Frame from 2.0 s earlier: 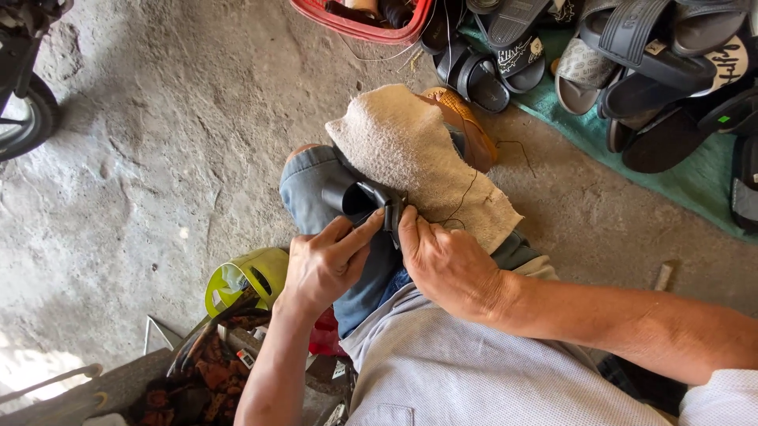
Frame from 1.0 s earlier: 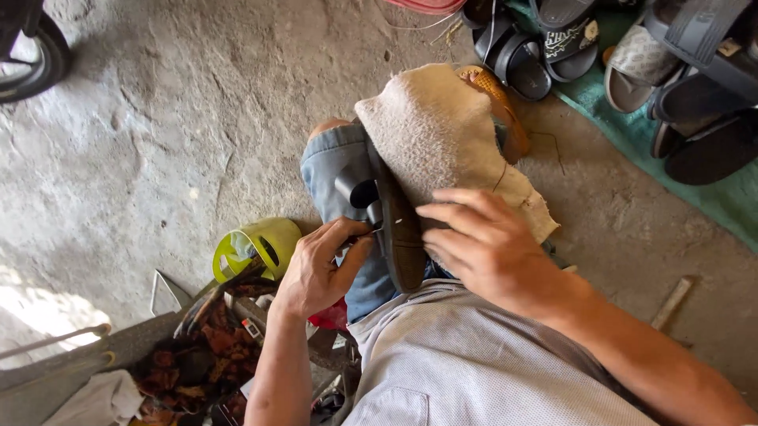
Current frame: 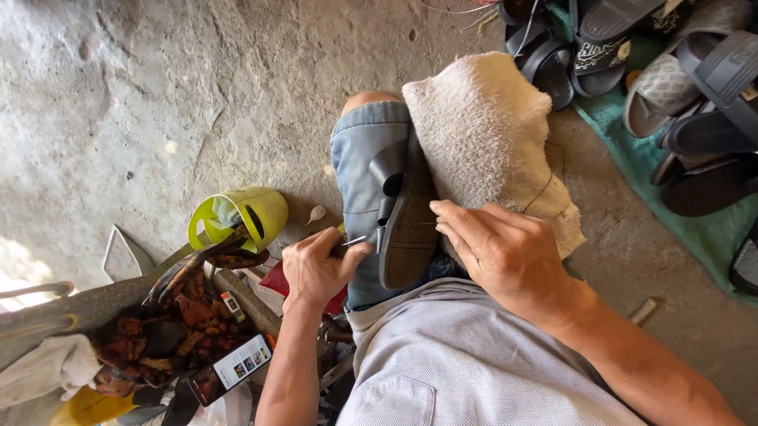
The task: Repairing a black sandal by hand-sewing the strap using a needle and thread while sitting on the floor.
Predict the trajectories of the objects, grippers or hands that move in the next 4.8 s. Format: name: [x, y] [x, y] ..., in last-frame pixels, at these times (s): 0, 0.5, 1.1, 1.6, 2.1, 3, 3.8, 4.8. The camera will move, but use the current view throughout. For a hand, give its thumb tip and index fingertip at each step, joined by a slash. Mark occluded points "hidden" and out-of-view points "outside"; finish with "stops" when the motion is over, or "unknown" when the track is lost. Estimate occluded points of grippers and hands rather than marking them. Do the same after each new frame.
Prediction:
black strap sandal: [403, 204] [409, 207] [400, 185] [400, 188] [425, 191] [420, 181] [424, 185] [423, 177]
sewing awl needle: [353, 241] [354, 240] [369, 243] [358, 255] [389, 275] [425, 269] [345, 304] [440, 240]
black sewing thread: [424, 224] [378, 209] [345, 216] stops
left hand: [370, 249]/[336, 260] [365, 237]/[338, 250] [371, 250]/[357, 256] [382, 252]/[386, 256] [400, 258]/[391, 284] [404, 245]/[417, 209] [365, 296]/[371, 291] [422, 214]/[430, 204]
right hand: [447, 228]/[433, 210] [460, 273]/[442, 271] [391, 245]/[387, 235] [411, 250]/[406, 205] [452, 236]/[451, 198] [451, 232]/[472, 241] [452, 234]/[474, 239] [460, 230]/[478, 238]

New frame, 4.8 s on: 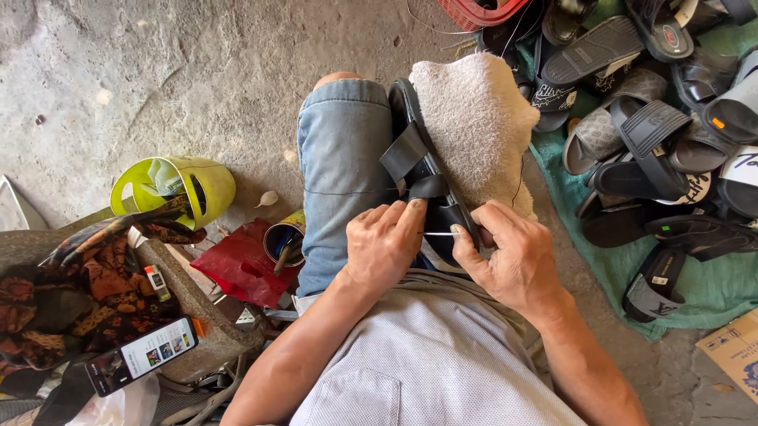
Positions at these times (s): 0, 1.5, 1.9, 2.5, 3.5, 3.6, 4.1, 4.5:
black strap sandal: [422, 172] [479, 96] [465, 140] [437, 166] [438, 164] [440, 159] [435, 163] [429, 164]
sewing awl needle: [431, 234] [429, 207] [403, 240] [371, 238] [114, 294] [93, 298] [418, 223] [419, 248]
black sewing thread: [349, 193] [349, 193] [349, 193] [349, 193] hidden hidden hidden [499, 190]
left hand: [417, 207]/[426, 199] [421, 216]/[426, 206] [393, 259]/[398, 254] [390, 232]/[390, 225] [155, 310]/[124, 326] [44, 310]/[51, 324] [410, 213]/[408, 179] [403, 230]/[430, 208]
right hand: [456, 226]/[469, 236] [500, 140]/[502, 141] [497, 175]/[505, 172] [463, 210]/[482, 222] [470, 209]/[487, 219] [471, 207]/[487, 216] [460, 208]/[473, 220] [546, 199]/[551, 221]

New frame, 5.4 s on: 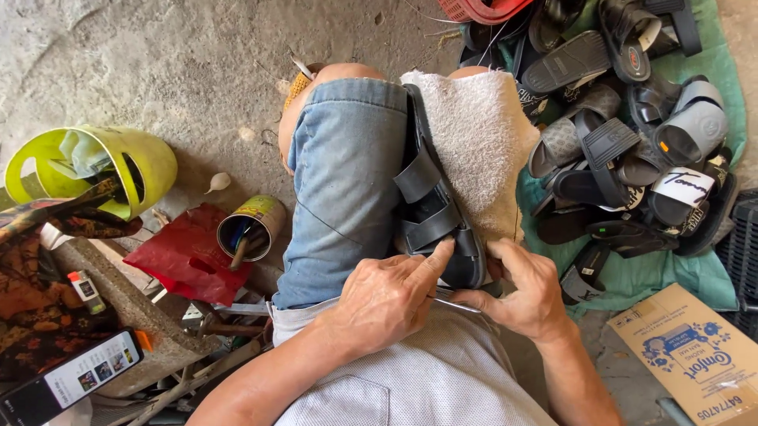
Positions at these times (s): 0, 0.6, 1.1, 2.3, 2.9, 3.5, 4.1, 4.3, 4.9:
black strap sandal: [431, 193] [438, 193] [446, 214] [453, 183] [454, 176] [457, 182] [451, 217] [439, 226] [431, 220]
sewing awl needle: [448, 303] [462, 291] [446, 286] hidden hidden hidden [425, 253] [409, 251] [438, 244]
left hand: [427, 283]/[444, 239] [430, 272]/[460, 228] [425, 293]/[453, 242] [455, 247]/[442, 232] [458, 243]/[439, 246] [463, 250]/[446, 251] [403, 271]/[426, 250] [386, 271]/[412, 255] [408, 256]/[440, 246]
right hand: [449, 298]/[481, 254] [460, 281]/[474, 286] [481, 275]/[477, 302] [503, 270]/[489, 274] [503, 266]/[487, 264] [507, 269]/[494, 276] [451, 264]/[468, 248] [437, 272]/[461, 254] [445, 268]/[458, 247]

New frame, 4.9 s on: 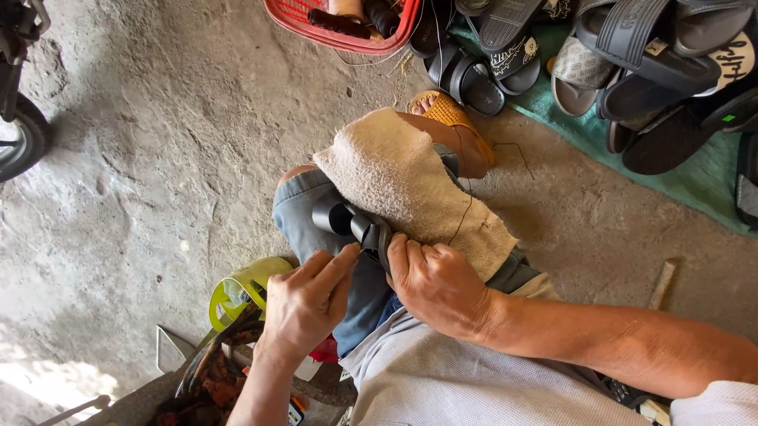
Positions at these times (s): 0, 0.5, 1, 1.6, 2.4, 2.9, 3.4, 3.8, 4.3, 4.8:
black strap sandal: [359, 226] [366, 222] [372, 217] [366, 244] [369, 222] [378, 235] [375, 227] [378, 222] [379, 229] [391, 210]
sewing awl needle: [360, 244] [367, 240] hidden hidden hidden hidden hidden hidden [348, 278] [334, 301]
black sewing thread: [462, 219] [462, 219] hidden hidden hidden hidden hidden hidden hidden [347, 242]
left hand: [340, 264]/[355, 246] [357, 255]/[364, 246] [359, 266]/[362, 272] [344, 280]/[338, 288] [358, 246]/[354, 256] [367, 265]/[356, 270] [357, 252]/[346, 264] [361, 256]/[349, 274] [356, 270]/[344, 294] [348, 294]/[324, 329]
right hand: [400, 256]/[399, 234] [385, 254]/[401, 232] [406, 250]/[416, 246] [532, 138]/[539, 110] [413, 264]/[407, 266] [404, 239]/[395, 224] [430, 213]/[416, 203] [423, 226]/[408, 219] [401, 229]/[390, 221] [410, 277]/[395, 276]

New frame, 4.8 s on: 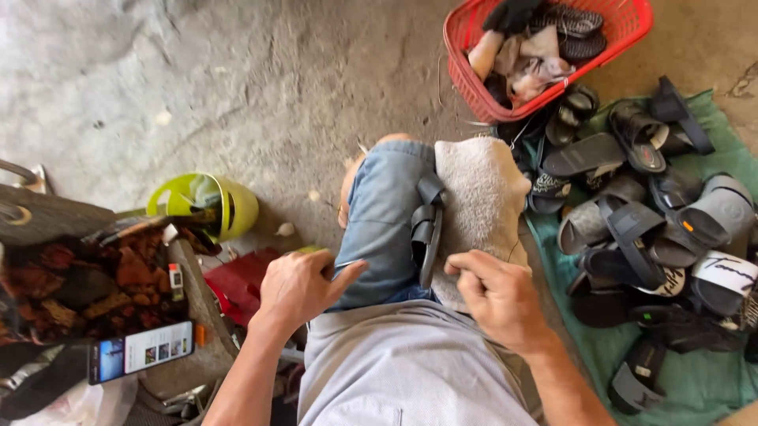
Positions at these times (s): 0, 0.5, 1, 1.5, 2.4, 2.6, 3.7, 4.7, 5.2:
black strap sandal: [429, 227] [429, 227] [429, 227] [423, 212] [436, 212] [430, 210] [422, 197] [418, 196] [406, 200]
sewing awl needle: [343, 266] [360, 248] [366, 246] [401, 223] hidden hidden [397, 226] [373, 219] [37, 324]
black sewing thread: [385, 222] [366, 215] [366, 215] hidden hidden hidden [361, 216] [364, 206] [311, 236]
left hand: [362, 266]/[314, 287] [368, 251]/[343, 265] [370, 253]/[355, 262] [389, 218]/[394, 207] [406, 243]/[422, 225] [401, 239]/[418, 217] [394, 241]/[400, 224] [370, 230]/[371, 221] outside/[36, 295]
right hand: [462, 273]/[450, 266] [432, 267]/[428, 251] [398, 277]/[403, 275] [414, 272]/[414, 269] [434, 261]/[437, 261] [427, 263]/[432, 263] [426, 245]/[467, 229] [431, 242]/[469, 221] [391, 258]/[399, 239]

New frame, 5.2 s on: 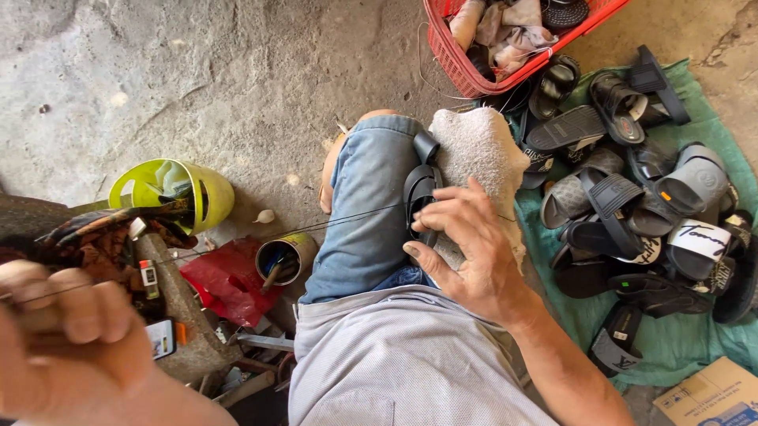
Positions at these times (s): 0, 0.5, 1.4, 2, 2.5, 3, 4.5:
black strap sandal: [423, 189] [432, 194] [432, 194] [432, 194] [432, 194] [439, 217] [484, 217]
sewing awl needle: [30, 319] [31, 305] [33, 276] [412, 210] [420, 221] [434, 250] [425, 222]
black sewing thread: [320, 225] [494, 212] [343, 179] hidden hidden hidden [464, 239]
left hand: outside/[26, 288] [48, 278]/[33, 245] [146, 268]/[150, 286] [396, 223]/[401, 201] [417, 241]/[435, 227] [430, 268]/[446, 244] [410, 257]/[420, 224]
right hand: [408, 249]/[416, 230] [381, 277]/[397, 245] [486, 214]/[481, 170] [469, 207]/[454, 194] [651, 267]/[632, 250] [445, 270]/[464, 228] [533, 274]/[509, 288]

